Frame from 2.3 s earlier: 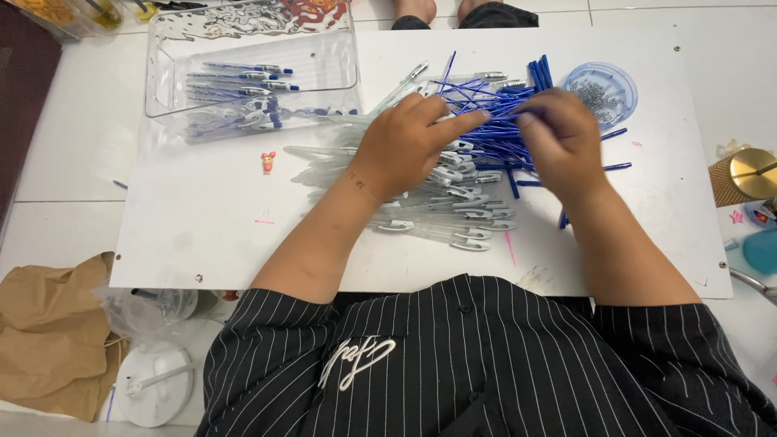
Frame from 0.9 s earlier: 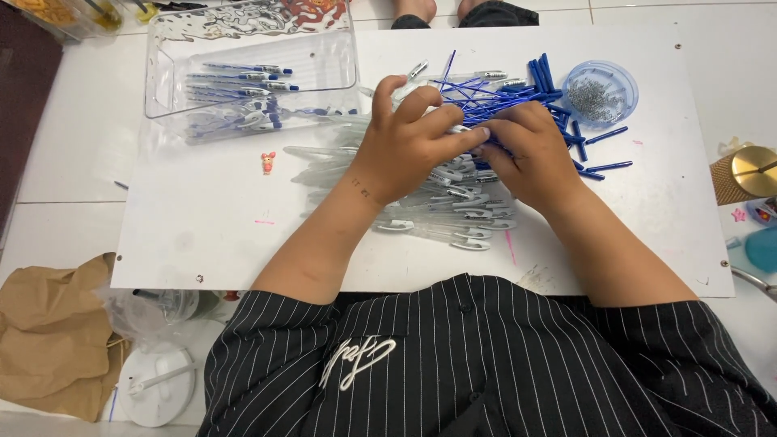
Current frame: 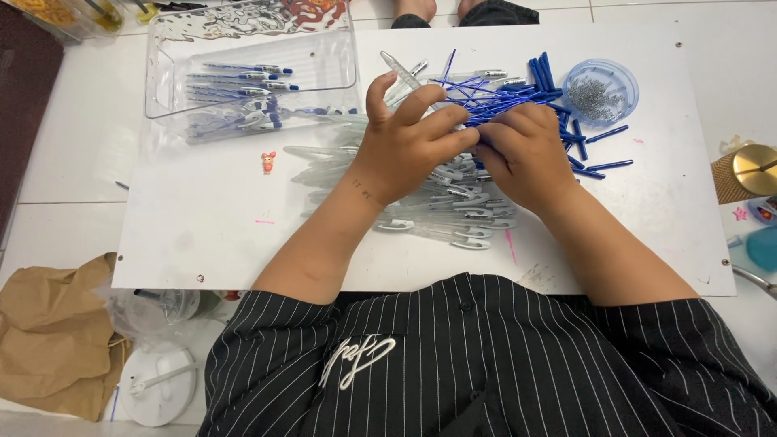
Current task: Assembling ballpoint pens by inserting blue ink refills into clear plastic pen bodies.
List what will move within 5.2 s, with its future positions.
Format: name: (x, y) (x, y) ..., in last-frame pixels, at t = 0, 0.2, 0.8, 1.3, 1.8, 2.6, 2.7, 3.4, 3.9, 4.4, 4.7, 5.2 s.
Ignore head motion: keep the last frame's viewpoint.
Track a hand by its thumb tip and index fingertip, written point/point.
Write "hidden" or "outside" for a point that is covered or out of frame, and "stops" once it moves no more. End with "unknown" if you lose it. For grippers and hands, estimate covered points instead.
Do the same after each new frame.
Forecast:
clear pen with white clip: hidden hidden hidden hidden hidden (424, 110) (440, 120) (459, 138) hidden hidden hidden hidden
left hand: (452, 111)/(463, 136) (422, 116)/(451, 120) (412, 91)/(394, 79) (342, 52)/(309, 114) (344, 55)/(312, 116) (444, 123)/(420, 92) (465, 142)/(441, 108) (485, 144)/(459, 130) (417, 114)/(491, 103) (405, 113)/(469, 96) (425, 120)/(481, 106) (436, 111)/(490, 103)
right hand: (474, 141)/(479, 134) (501, 116)/(504, 115) (581, 99)/(587, 94) (572, 93)/(587, 93) (573, 90)/(590, 97) (508, 118)/(515, 93) (492, 133)/(498, 112) (484, 141)/(485, 148) (529, 114)/(524, 111) (527, 116)/(521, 103) (493, 129)/(497, 113) (522, 119)/(515, 125)

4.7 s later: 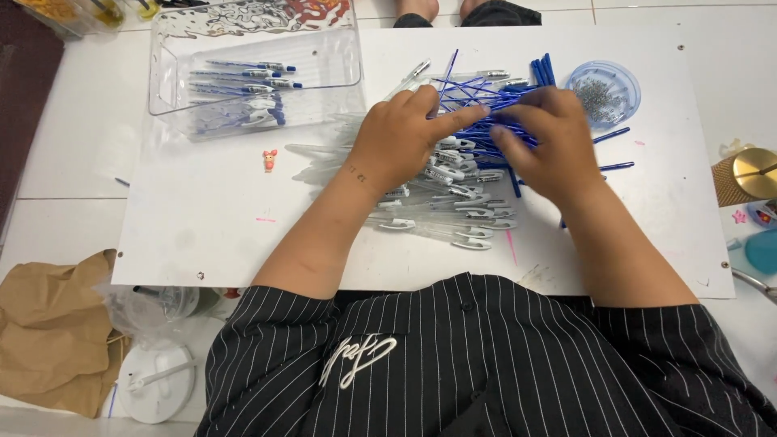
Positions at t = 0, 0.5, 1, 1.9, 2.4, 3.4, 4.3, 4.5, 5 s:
left hand: (428, 119)/(485, 106) (440, 110)/(494, 103) (415, 102)/(461, 79) (443, 104)/(467, 119) (431, 108)/(465, 115) (269, 45)/(281, 28) (393, 95)/(426, 79) (470, 157)/(472, 145) (453, 153)/(469, 136)
right hand: (496, 129)/(501, 113) (526, 120)/(518, 125) (549, 106)/(561, 138) (475, 139)/(479, 136) (479, 136)/(481, 135) (597, 89)/(600, 94) (549, 105)/(545, 93) (496, 143)/(488, 137) (484, 150)/(480, 148)

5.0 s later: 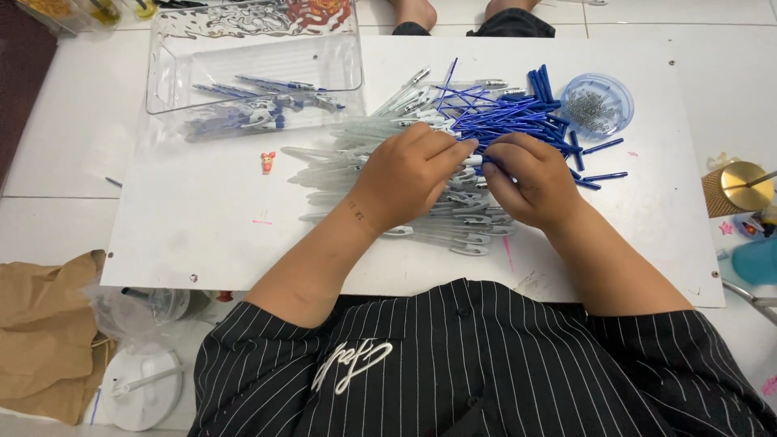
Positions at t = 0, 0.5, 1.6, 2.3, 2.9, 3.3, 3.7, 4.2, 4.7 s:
clear pen with white clip: (461, 148) hidden hidden hidden (431, 118) (427, 136) hidden hidden hidden
clear pen with white clip: (279, 84) (279, 84) (279, 84) (279, 84) (279, 84) (279, 84) (308, 80) (348, 76) (394, 70)
left hand: (456, 162)/(472, 146) (453, 158)/(495, 147) (430, 141)/(463, 137) (434, 137)/(458, 139) (434, 138)/(448, 134) (431, 150)/(429, 127) (296, 61)/(311, 43) (303, 98)/(307, 87) (383, 67)/(401, 48)
right hand: (485, 160)/(481, 158) (505, 153)/(504, 174) (504, 141)/(500, 131) (497, 146)/(497, 122) (497, 141)/(495, 133) (588, 109)/(595, 105) (603, 101)/(601, 97) (574, 111)/(569, 102) (528, 118)/(531, 99)

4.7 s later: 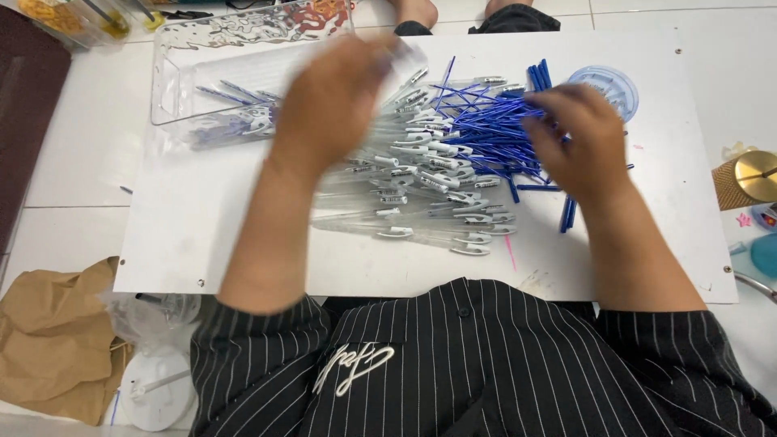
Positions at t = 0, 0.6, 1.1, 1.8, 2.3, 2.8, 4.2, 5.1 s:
clear pen with white clip: (386, 75) (447, 142) (438, 130) (432, 128) (415, 116) (432, 145) hidden hidden
clear pen with white clip: hidden (304, 105) (304, 105) (304, 105) (304, 105) (304, 105) hidden (278, 16)
left hand: (377, 72)/(393, 52) (446, 165)/(471, 143) (431, 152)/(471, 134) (420, 155)/(461, 136) (395, 147)/(439, 120) (437, 148)/(459, 153) (371, 95)/(376, 76) (295, 67)/(305, 58)
right hand: (526, 117)/(528, 98) (478, 162)/(473, 157) (522, 131)/(513, 140) (502, 141)/(500, 122) (560, 102)/(559, 102) (474, 164)/(472, 146) (610, 88)/(609, 85) (585, 87)/(582, 80)

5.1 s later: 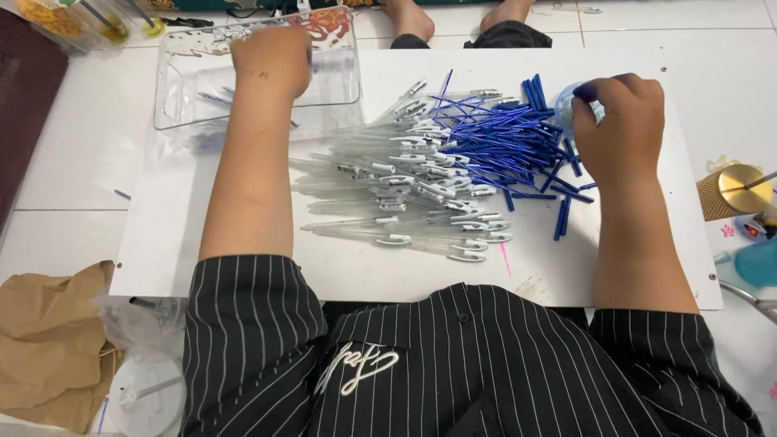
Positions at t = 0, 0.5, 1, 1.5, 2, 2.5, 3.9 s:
clear pen with white clip: (282, 22) (455, 135) (462, 146) (413, 110) (396, 105) (403, 104) (435, 110)
blue pen plunger: hidden (507, 136) (507, 148) (545, 110) (546, 106) (527, 107) hidden
left hand: (297, 72)/(307, 64) (440, 142)/(454, 127) (445, 147)/(447, 147) (409, 123)/(410, 110) (389, 114)/(393, 101) (394, 114)/(401, 103) (432, 119)/(426, 122)
right hand: (579, 98)/(577, 92) (508, 135)/(503, 128) (508, 140)/(504, 153) (567, 108)/(558, 130) (574, 111)/(561, 113) (516, 132)/(518, 109) (529, 122)/(528, 107)

